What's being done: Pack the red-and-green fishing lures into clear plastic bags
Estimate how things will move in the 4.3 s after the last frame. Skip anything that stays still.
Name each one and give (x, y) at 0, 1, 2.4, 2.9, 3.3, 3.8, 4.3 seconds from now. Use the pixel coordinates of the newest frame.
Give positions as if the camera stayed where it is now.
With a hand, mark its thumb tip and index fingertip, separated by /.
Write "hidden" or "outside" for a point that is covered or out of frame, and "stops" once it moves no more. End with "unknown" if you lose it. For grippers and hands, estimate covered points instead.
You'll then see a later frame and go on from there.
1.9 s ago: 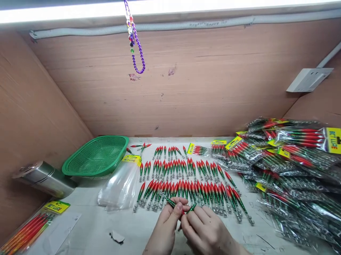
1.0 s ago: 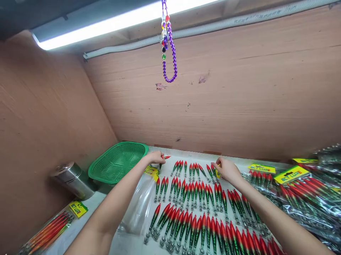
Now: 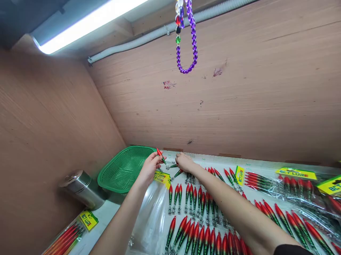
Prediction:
red-and-green fishing lure: (162, 157) (231, 243) hidden hidden hidden hidden hidden
red-and-green fishing lure: (174, 166) (259, 201) (194, 172) hidden hidden hidden hidden
red-and-green fishing lure: (179, 170) (179, 170) hidden (207, 166) (224, 181) (249, 203) outside
red-and-green fishing lure: (157, 167) (157, 167) (157, 167) (157, 167) (166, 161) (180, 153) (210, 186)
left hand: (163, 155)/(163, 153) (214, 203)/(217, 184) (175, 154)/(173, 152) (188, 153)/(188, 153) (170, 159)/(165, 158) (182, 156)/(182, 155) (217, 199)/(215, 192)
right hand: (172, 163)/(172, 160) (282, 201)/(246, 169) (191, 170)/(191, 168) (205, 172)/(202, 175) (223, 190)/(214, 185) (249, 204)/(238, 189) outside/(278, 226)

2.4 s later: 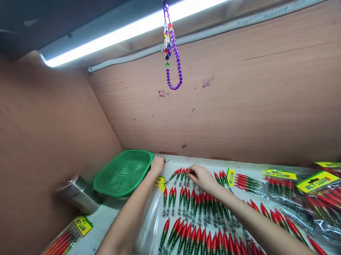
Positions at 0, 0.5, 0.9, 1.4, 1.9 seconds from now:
red-and-green fishing lure: hidden (195, 167) (204, 178) (220, 193) (265, 226)
red-and-green fishing lure: (153, 170) (153, 170) (161, 165) (174, 157) (197, 187)
left hand: (170, 157)/(169, 156) (181, 157)/(181, 156) (165, 162)/(161, 161) (176, 159)/(176, 158) (203, 197)/(203, 191)
right hand: (184, 173)/(185, 171) (195, 174)/(193, 177) (208, 189)/(202, 185) (230, 201)/(221, 188) (274, 244)/(253, 219)

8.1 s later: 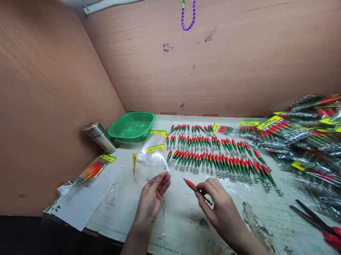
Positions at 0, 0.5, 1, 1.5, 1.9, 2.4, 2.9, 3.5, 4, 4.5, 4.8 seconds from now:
clear plastic bag with yellow header: (150, 169) (181, 172) (196, 182) (196, 190) (204, 176) (200, 170) (198, 173) (203, 178) (205, 185) (209, 187) (208, 186)
red-and-green fishing lure: (193, 187) (215, 197) (210, 189) (211, 195) (213, 185) (200, 166) (199, 169) (203, 177) (203, 179) (205, 182) (206, 183)
red-and-green fishing lure: (270, 176) (270, 176) (270, 176) (270, 176) (270, 176) (270, 176) (270, 176) (270, 176) (278, 177) (229, 199) (218, 181)
left hand: (163, 175)/(164, 174) (192, 183)/(194, 177) (206, 188)/(210, 185) (205, 189)/(206, 184) (204, 173)/(209, 176) (206, 170)/(206, 165) (199, 166)/(205, 165) (202, 169)/(208, 168) (203, 172)/(213, 171) (207, 174)/(213, 173) (210, 177)/(217, 177)
right hand: (198, 190)/(197, 194) (223, 209)/(217, 202) (219, 199)/(212, 192) (230, 226)/(226, 212) (232, 203)/(224, 195) (218, 185)/(213, 182) (216, 186)/(210, 180) (282, 192)/(277, 188) (291, 191)/(289, 188) (246, 225)/(236, 214) (240, 210)/(229, 199)

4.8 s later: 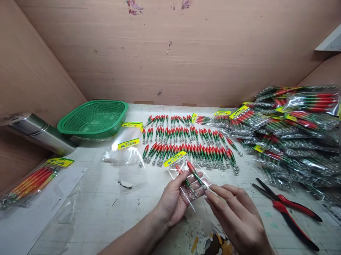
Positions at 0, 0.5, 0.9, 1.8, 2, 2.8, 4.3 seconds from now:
clear plastic bag with yellow header: (186, 181) (186, 177) (182, 176) (182, 180) (182, 180) (186, 174) (183, 168)
red-and-green fishing lure: (196, 175) (190, 170) (183, 174) (182, 174) (183, 175) (187, 175) (188, 171)
left hand: (188, 171)/(195, 170) (189, 173)/(192, 169) (184, 169)/(188, 164) (181, 167)/(189, 163) (181, 168)/(192, 165) (184, 169)/(198, 165) (188, 169)/(198, 164)
right hand: (216, 203)/(206, 194) (209, 190)/(210, 185) (205, 190)/(201, 181) (208, 202)/(200, 198) (207, 202)/(196, 196) (208, 198)/(200, 194) (202, 201)/(198, 192)

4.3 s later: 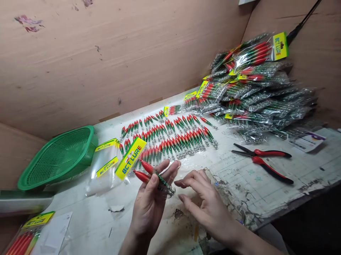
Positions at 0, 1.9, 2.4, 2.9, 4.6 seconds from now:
clear plastic bag with yellow header: (149, 174) (163, 184) (162, 181) (161, 181) (166, 184)
red-and-green fishing lure: (149, 181) (155, 184) (157, 183) (156, 187) (160, 186)
red-and-green fishing lure: (155, 175) (157, 180) (159, 180) (159, 183) (163, 182)
red-and-green fishing lure: (207, 123) (174, 189) (165, 174) (163, 175) (166, 176)
red-and-green fishing lure: (209, 136) (209, 136) (209, 136) (209, 136) (185, 191)
right hand: (183, 194)/(176, 188) (189, 214)/(181, 215) (181, 191)/(178, 193) (181, 187)/(178, 182) (206, 213)/(200, 208)

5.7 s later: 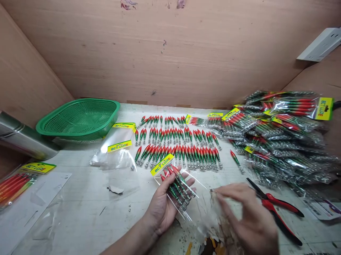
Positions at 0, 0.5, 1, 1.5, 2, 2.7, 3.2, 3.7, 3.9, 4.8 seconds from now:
red-and-green fishing lure: (235, 159) (234, 158) (224, 215) (196, 187) (194, 187) (193, 189) (193, 189) (189, 186) (192, 186) (187, 184)
left hand: (176, 173)/(180, 167) (177, 173)/(179, 167) (176, 172)/(178, 167) (176, 173)/(179, 167) (177, 173)/(179, 168) (181, 178)/(183, 172) (181, 178)/(180, 171) (177, 176)/(177, 170) stops
right hand: (222, 196)/(220, 191) (238, 167)/(235, 168) (253, 220)/(247, 208) (220, 219)/(209, 209) (221, 209)/(212, 207) (212, 214)/(203, 209) (220, 216)/(208, 213) (213, 207)/(213, 205) (214, 206)/(215, 204) (208, 205)/(206, 204)

